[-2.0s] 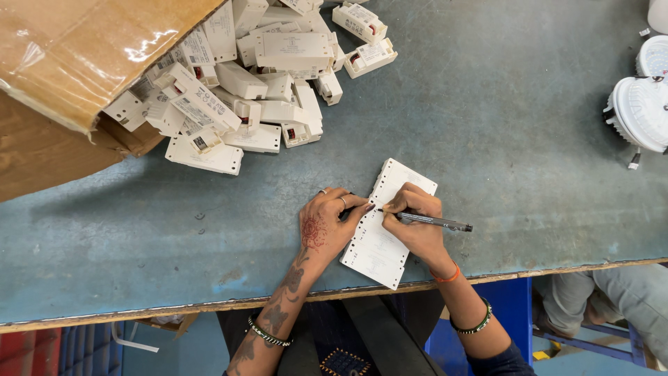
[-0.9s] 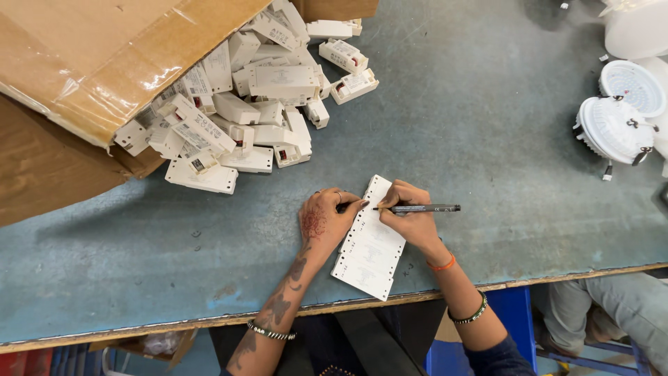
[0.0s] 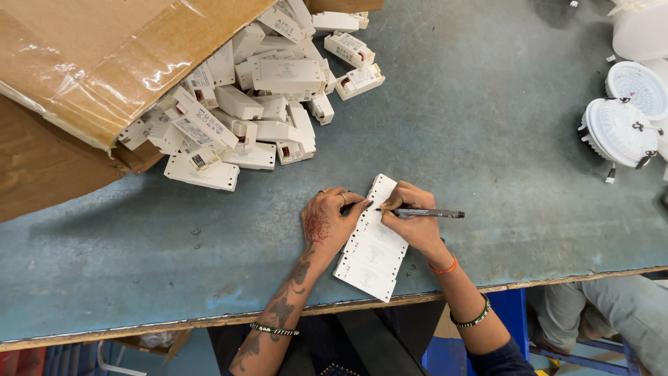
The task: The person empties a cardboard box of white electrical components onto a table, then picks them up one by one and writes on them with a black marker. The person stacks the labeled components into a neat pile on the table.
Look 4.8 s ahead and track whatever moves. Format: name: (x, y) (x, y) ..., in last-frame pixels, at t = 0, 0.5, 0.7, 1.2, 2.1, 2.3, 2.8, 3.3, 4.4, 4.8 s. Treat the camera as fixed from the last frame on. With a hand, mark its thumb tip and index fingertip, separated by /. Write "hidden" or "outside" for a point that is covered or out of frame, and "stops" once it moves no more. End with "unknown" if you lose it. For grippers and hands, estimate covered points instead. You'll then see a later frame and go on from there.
black marker pen: (422, 212) (422, 212) (422, 211) (421, 210) (423, 209) (422, 209) (423, 208) (436, 181) (427, 191) (428, 189)
black marker cap: (345, 210) (346, 209) (347, 209) (346, 209) (346, 209) (347, 209) (347, 208) (353, 182) stops
left hand: (370, 204)/(363, 203) (369, 204)/(362, 204) (369, 204)/(362, 203) (367, 203)/(361, 202) (368, 203)/(363, 203) (368, 202)/(363, 202) (368, 202)/(363, 202) (376, 180)/(370, 177) stops
right hand: (385, 210)/(389, 211) (387, 210)/(391, 210) (385, 208)/(392, 208) (385, 205)/(390, 206) (387, 203)/(394, 205) (387, 203)/(393, 206) (388, 203)/(395, 205) (402, 181)/(403, 184) (393, 191)/(398, 193) (393, 188)/(398, 191)

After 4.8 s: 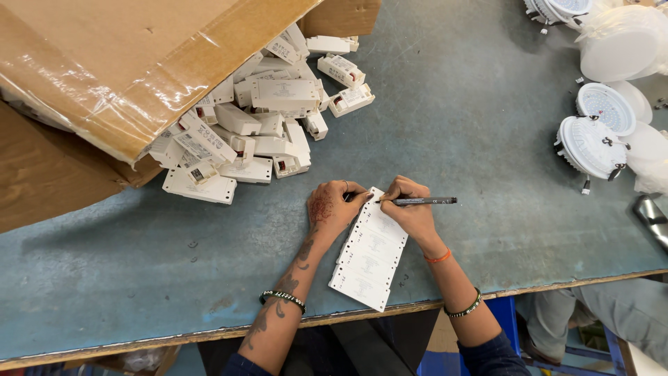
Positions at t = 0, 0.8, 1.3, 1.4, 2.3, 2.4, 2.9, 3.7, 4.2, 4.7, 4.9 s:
black marker pen: (417, 202) (418, 199) (419, 199) (418, 199) (445, 197) (447, 210) (415, 226) (538, 242) (422, 249) (404, 254) (404, 254)
black marker cap: (348, 195) (348, 195) (348, 196) (347, 196) (327, 201) (292, 249) (342, 318) (439, 229) (360, 237) (218, 251) (218, 251)
row of white electrical components: (372, 250) (372, 250) (372, 250) (372, 250) (372, 250) (372, 250) (369, 245) (492, 222) (501, 223) stops
white electrical component: (206, 141) (206, 141) (206, 141) (206, 141) (206, 141) (206, 141) (206, 141) (206, 141) (206, 141) (206, 141) (185, 123)
left hand: (370, 196)/(365, 194) (371, 194)/(365, 192) (370, 195)/(365, 193) (371, 195)/(366, 193) (350, 197)/(346, 194) (314, 238)/(312, 237) (361, 319)/(334, 277) (448, 237)/(439, 212) (295, 236)/(317, 196) (210, 188)/(194, 161) (211, 134)/(167, 113)
right hand: (385, 201)/(389, 204) (386, 197)/(391, 201) (386, 197)/(390, 201) (387, 196)/(391, 200) (413, 184)/(410, 185) (425, 186)/(416, 181) (406, 203)/(396, 192) (544, 220)/(545, 209) (416, 214)/(411, 198) (393, 220)/(387, 208) (394, 219)/(387, 207)

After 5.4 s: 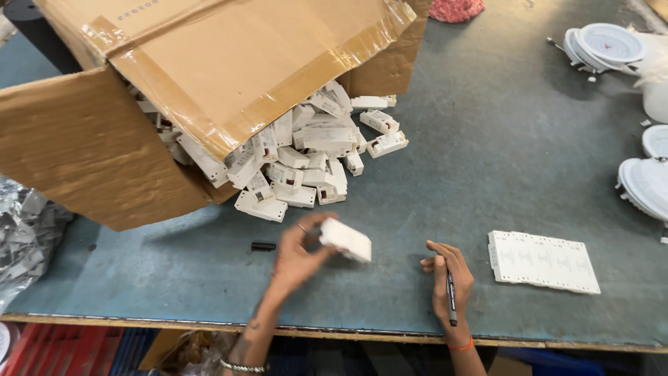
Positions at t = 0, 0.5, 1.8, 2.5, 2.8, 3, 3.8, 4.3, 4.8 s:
white electrical component: (345, 240) (368, 276) (368, 276) (368, 276) (368, 276) (368, 276) (368, 276) (384, 285) (378, 286)
white electrical component: (285, 175) (285, 175) (285, 175) (285, 175) (285, 175) (285, 175) (285, 175) (392, 267) (384, 265)
white electrical component: (318, 179) (318, 179) (321, 180) (326, 207) (346, 212) (365, 207) (376, 239) (393, 246) (390, 245)
left hand: (342, 246)/(337, 215) (296, 188)/(306, 164) (317, 199)/(326, 171) (313, 220)/(321, 215) (338, 221)/(342, 207) (352, 209)/(370, 200) (368, 238)/(376, 229) (394, 305)/(396, 238) (289, 153)/(273, 131)

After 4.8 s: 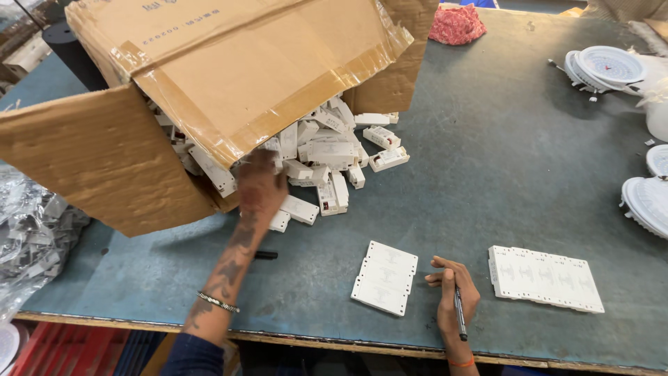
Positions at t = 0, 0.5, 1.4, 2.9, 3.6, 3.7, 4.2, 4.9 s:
white electrical component: (270, 153) (264, 158) (402, 231) (404, 245) (398, 241) stops
white electrical component: (331, 153) (331, 153) (331, 153) (331, 153) (331, 153) (331, 153) (347, 140) (404, 199)
left hand: (293, 166)/(279, 145) (266, 158)/(250, 149) (400, 241)/(406, 216) (405, 278)/(403, 233) (380, 219)/(375, 197) (372, 196)/(356, 161) (360, 156)/(364, 112) (422, 193)/(408, 167)

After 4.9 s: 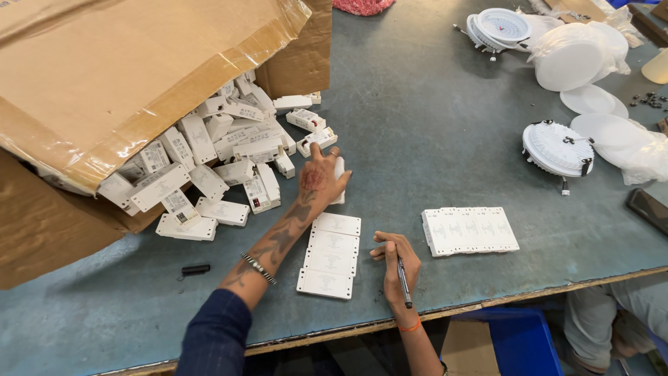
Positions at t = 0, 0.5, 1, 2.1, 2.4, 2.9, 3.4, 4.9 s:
black marker pen: (403, 280) (401, 281) (402, 281) (358, 224) (372, 229) (373, 286) stops
white electrical component: (330, 262) (330, 262) (330, 262) (333, 264) (333, 269) (316, 259) stops
white electrical component: (338, 180) (343, 200) (346, 210) (336, 206) (343, 210) stops
left hand: (354, 171)/(338, 147) (350, 205)/(354, 181) (353, 206)/(356, 198) (318, 216)/(315, 194) (316, 219)/(316, 197) (322, 307)/(325, 268) (324, 303)/(330, 271) (324, 304)/(332, 271)
right hand: (390, 241)/(378, 234) (389, 242)/(377, 235) (389, 241)/(377, 235) (347, 202)/(342, 198) (359, 202)/(359, 190) (336, 291)/(335, 290) (335, 296)/(339, 293) (335, 294)/(342, 293)

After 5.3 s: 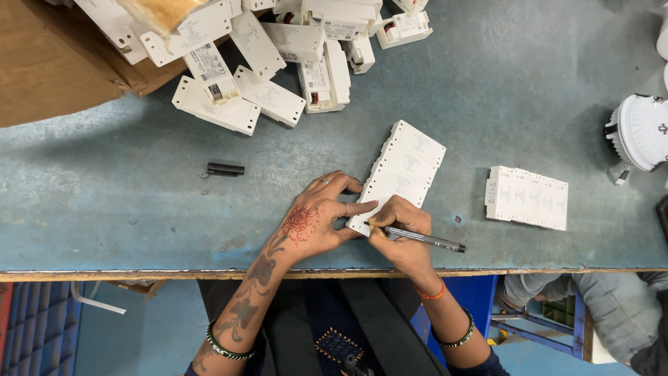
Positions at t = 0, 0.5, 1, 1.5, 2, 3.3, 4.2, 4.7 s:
black marker pen: (416, 237) (418, 237) (419, 235) (384, 229) (383, 227) (399, 217) (426, 214) (419, 212)
left hand: (357, 235)/(377, 206) (357, 235)/(376, 206) (359, 233)/(375, 206) (330, 203)/(356, 187) (317, 207)/(336, 179) (319, 189)/(336, 174) (357, 192)/(357, 182) (365, 194)/(357, 191)
right hand: (371, 226)/(380, 227) (372, 224)/(381, 226) (373, 222)/(382, 224) (355, 219)/(357, 224) (354, 222)/(357, 223) (368, 208)/(368, 204) (384, 208)/(386, 206) (379, 206)/(382, 205)

